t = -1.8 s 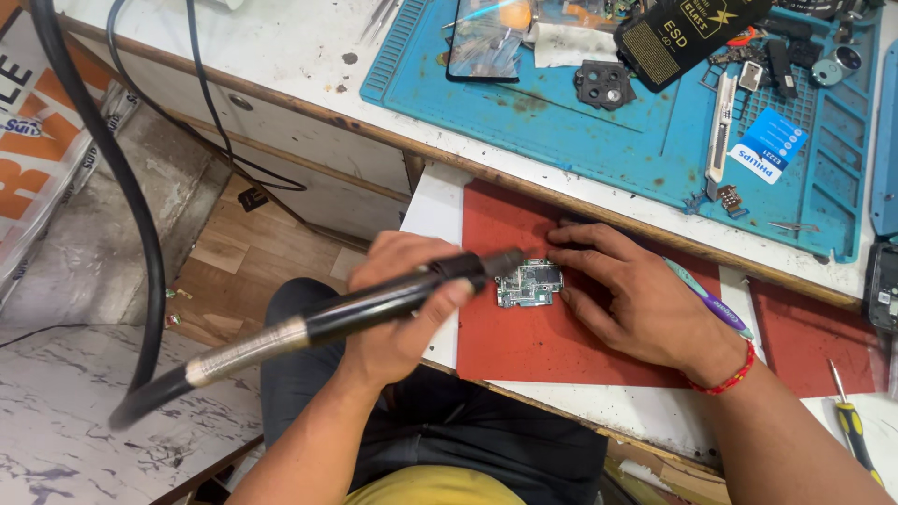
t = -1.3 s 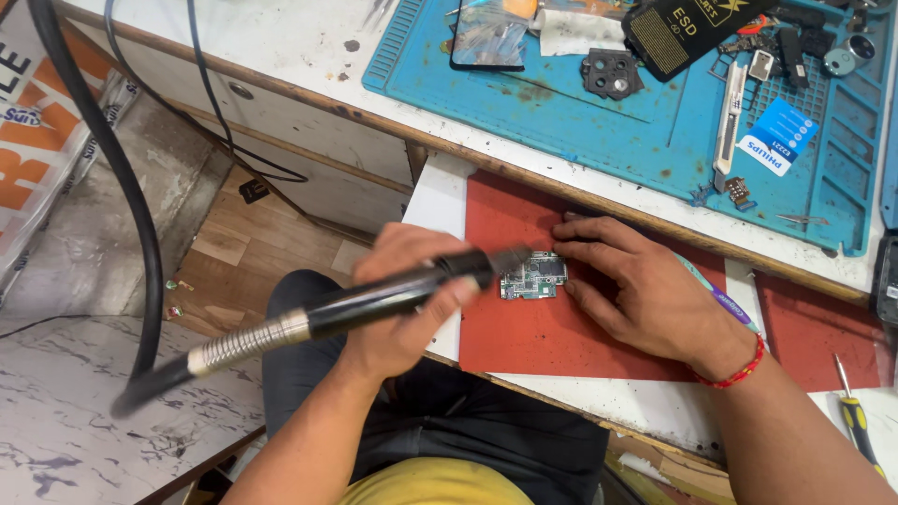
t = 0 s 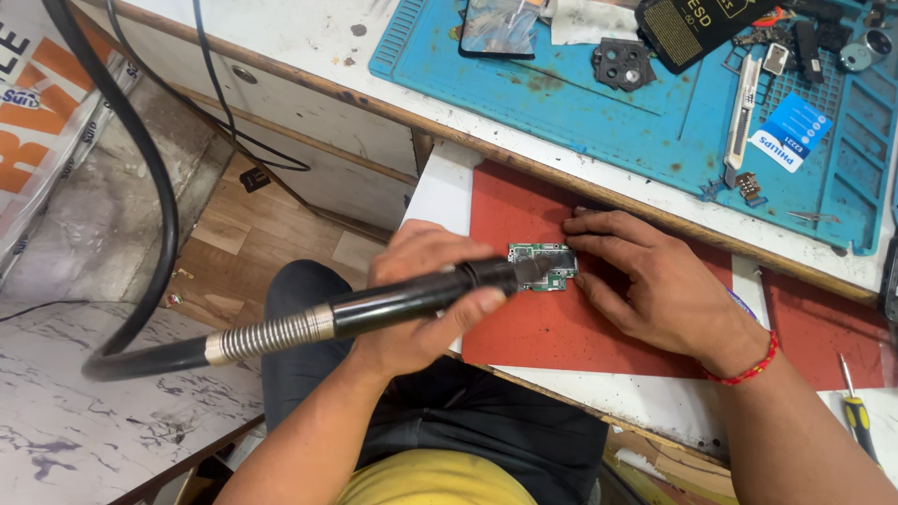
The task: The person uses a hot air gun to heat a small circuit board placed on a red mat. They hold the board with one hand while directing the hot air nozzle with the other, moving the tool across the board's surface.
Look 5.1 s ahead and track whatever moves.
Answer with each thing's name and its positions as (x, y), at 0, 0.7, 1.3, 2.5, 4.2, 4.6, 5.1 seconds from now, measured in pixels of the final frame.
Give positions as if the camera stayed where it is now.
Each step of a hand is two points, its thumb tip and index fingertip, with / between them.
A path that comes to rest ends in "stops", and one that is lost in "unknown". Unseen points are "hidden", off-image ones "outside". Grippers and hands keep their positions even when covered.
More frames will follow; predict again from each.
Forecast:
black hot air gun: (393, 303) (386, 308) (365, 291) (377, 303) (406, 283) (380, 283) (369, 319)
small green circuit board: (542, 267) (546, 266) (554, 270) (558, 271) (548, 286) (546, 280) (527, 284)
left hand: (494, 294)/(482, 255) (485, 302)/(480, 260) (471, 282)/(465, 254) (471, 297)/(471, 270) (389, 282)/(395, 262) (405, 290)/(410, 256) (467, 309)/(465, 272)
right hand: (581, 281)/(570, 244) (585, 282)/(573, 246) (583, 301)/(567, 244) (587, 300)/(568, 246) (589, 308)/(575, 262) (590, 296)/(572, 256) (569, 299)/(553, 258)

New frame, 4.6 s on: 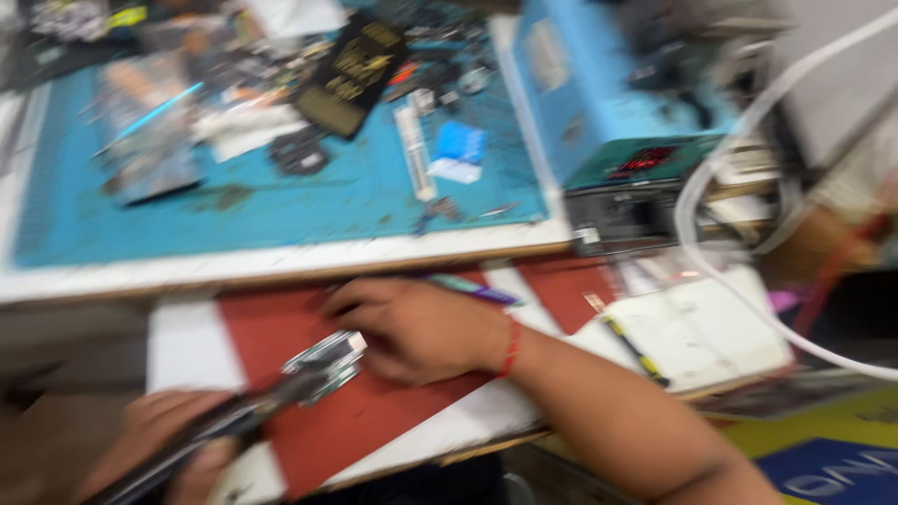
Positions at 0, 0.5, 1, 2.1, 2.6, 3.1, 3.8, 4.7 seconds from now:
black hot air gun: (175, 452) outside outside outside outside outside outside outside
left hand: (212, 441)/(204, 401) (234, 452)/(225, 411) (232, 439)/(226, 406) (216, 457)/(212, 417) (187, 445)/(178, 407) (221, 445)/(206, 405) (234, 465)/(219, 417) (233, 448)/(209, 407)
right hand: (371, 357)/(339, 331) (357, 368)/(326, 339) (359, 365)/(330, 335) (364, 360)/(330, 331) (362, 360)/(333, 330) (360, 373)/(325, 330) stops

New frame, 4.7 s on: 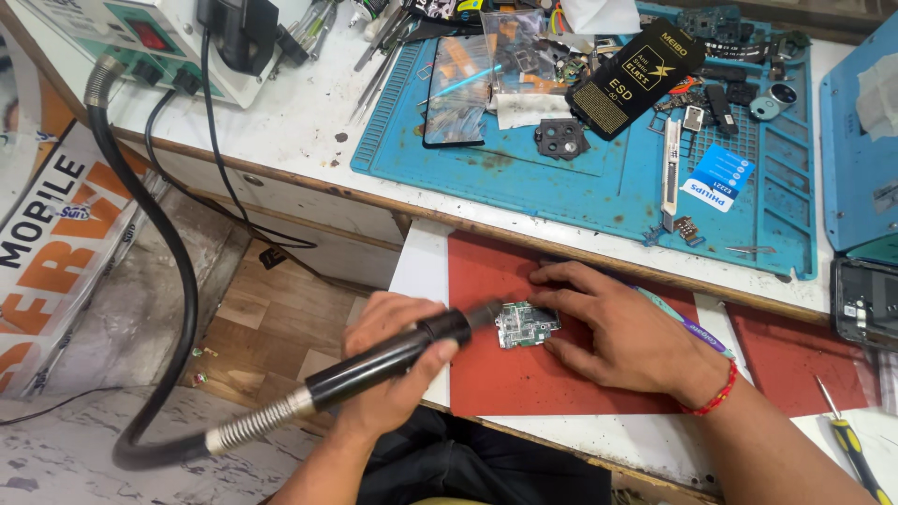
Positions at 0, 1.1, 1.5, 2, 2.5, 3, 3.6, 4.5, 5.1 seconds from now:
left hand: (455, 350)/(443, 313) (463, 359)/(449, 317) (465, 363)/(455, 326) (463, 359)/(454, 321) (456, 352)/(450, 321) (461, 356)/(452, 316) (458, 366)/(456, 329) (448, 351)/(441, 317) (457, 363)/(452, 327)
right hand: (557, 346)/(535, 297) (555, 325)/(538, 289) stops

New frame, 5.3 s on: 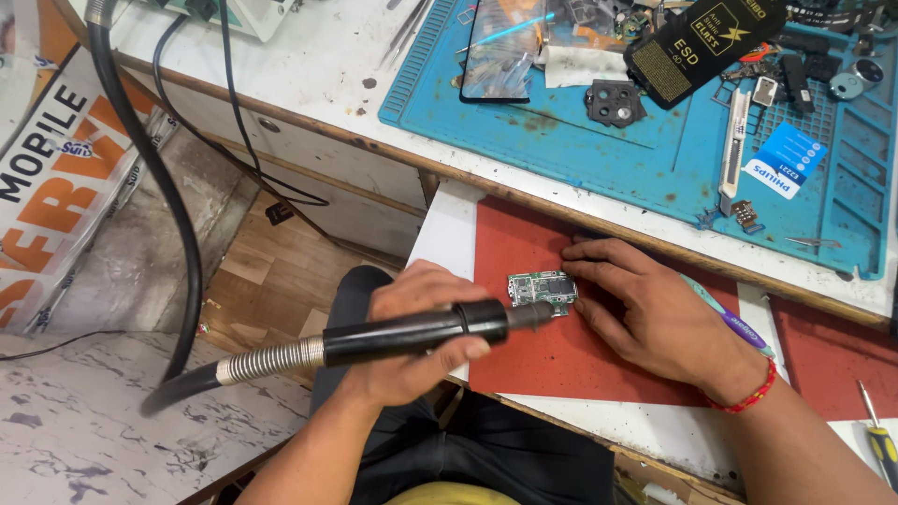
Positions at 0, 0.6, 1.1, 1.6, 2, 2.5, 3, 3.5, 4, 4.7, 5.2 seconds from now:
black hot air gun: (386, 338) (375, 334) (368, 338) (374, 343) (368, 333) (381, 344) (382, 350) (371, 351) (365, 345) stops
left hand: (486, 341)/(479, 292) (475, 328)/(468, 299) (475, 332)/(468, 296) (478, 341)/(468, 296) (472, 322)/(463, 297) (489, 347)/(479, 295) (486, 341)/(475, 296) (475, 345)/(468, 299) (468, 343)/(465, 307) (470, 342)/(469, 314) (471, 337)/(460, 294)
right hand: (581, 309)/(564, 268) (578, 324)/(562, 265) (576, 316)/(568, 267) (579, 319)/(567, 266) (588, 316)/(572, 272) (575, 312)/(565, 275) (580, 313)/(569, 276) (578, 331)/(561, 271) (578, 326)/(564, 274) stops

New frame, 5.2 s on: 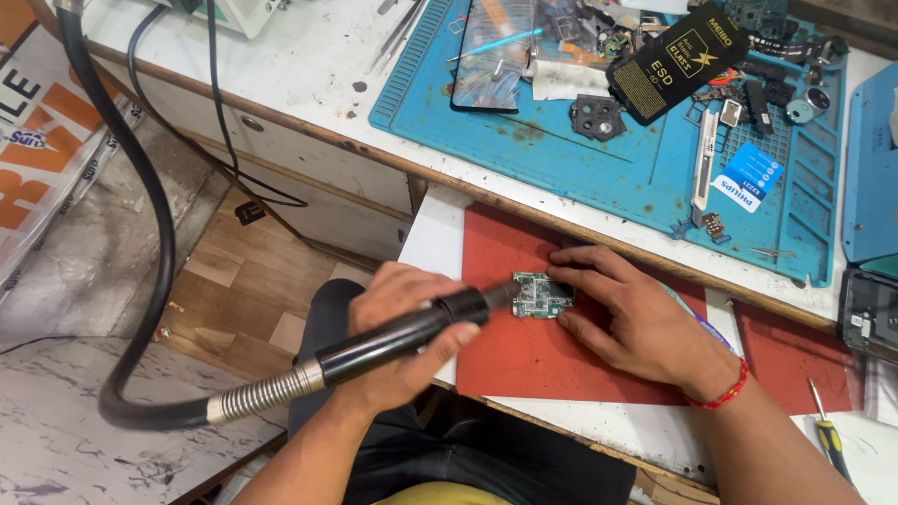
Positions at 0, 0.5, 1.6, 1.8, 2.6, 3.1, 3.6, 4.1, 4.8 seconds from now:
small green circuit board: (542, 295) (541, 296) (535, 291) (525, 295) (522, 298) (529, 292) (529, 295) (527, 299) (523, 300)
left hand: (474, 339)/(460, 297) (469, 335)/(456, 300) (474, 336)/(457, 293) (480, 347)/(469, 300) (477, 342)/(461, 299) (472, 352)/(465, 314) (474, 339)/(463, 307) (473, 339)/(460, 295) (478, 348)/(470, 314)
right hand: (566, 324)/(551, 275) (567, 319)/(550, 277) (568, 305)/(555, 269) (562, 309)/(545, 274) (557, 313)/(544, 272) (567, 305)/(555, 266) (565, 311)/(551, 271) (561, 315)/(549, 276) (558, 319)/(546, 279)

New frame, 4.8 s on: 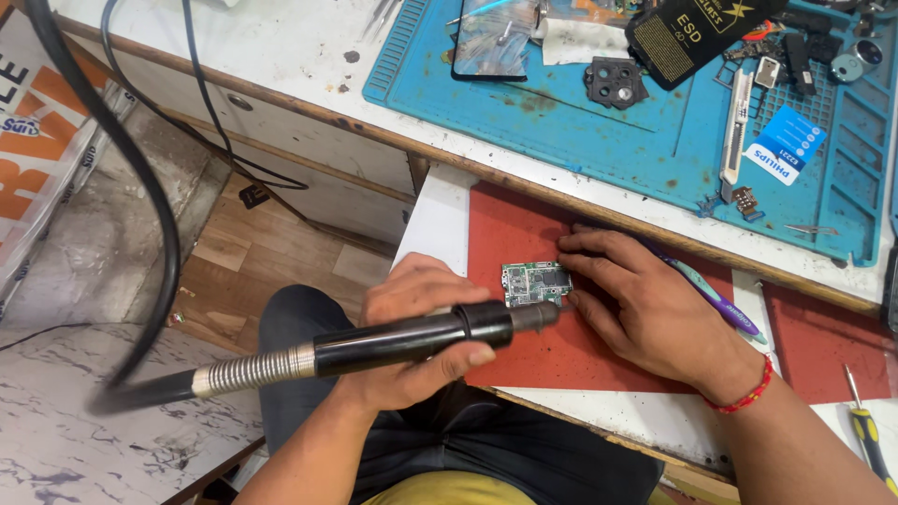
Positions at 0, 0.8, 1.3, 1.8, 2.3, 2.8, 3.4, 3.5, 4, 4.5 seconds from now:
black hot air gun: (379, 345) (366, 332) (366, 330) (366, 334) (356, 341) (362, 338) (367, 342) (361, 338) (353, 329) (363, 339)
left hand: (486, 338)/(479, 300) (478, 327)/(464, 278) (474, 331)/(470, 299) (484, 339)/(474, 302) (465, 332)/(458, 289) (467, 329)/(460, 287) (470, 344)/(461, 298) (466, 335)/(454, 283) (458, 337)/(450, 297) (464, 351)/(458, 300)
right hand: (574, 303)/(561, 260) (574, 304)/(560, 262) (574, 305)/(561, 263) (573, 305)/(559, 261) (583, 305)/(571, 265) (567, 319)/(555, 259) (574, 311)/(560, 255) (571, 312)/(560, 254) (564, 325)/(581, 265) (567, 324)/(578, 271)

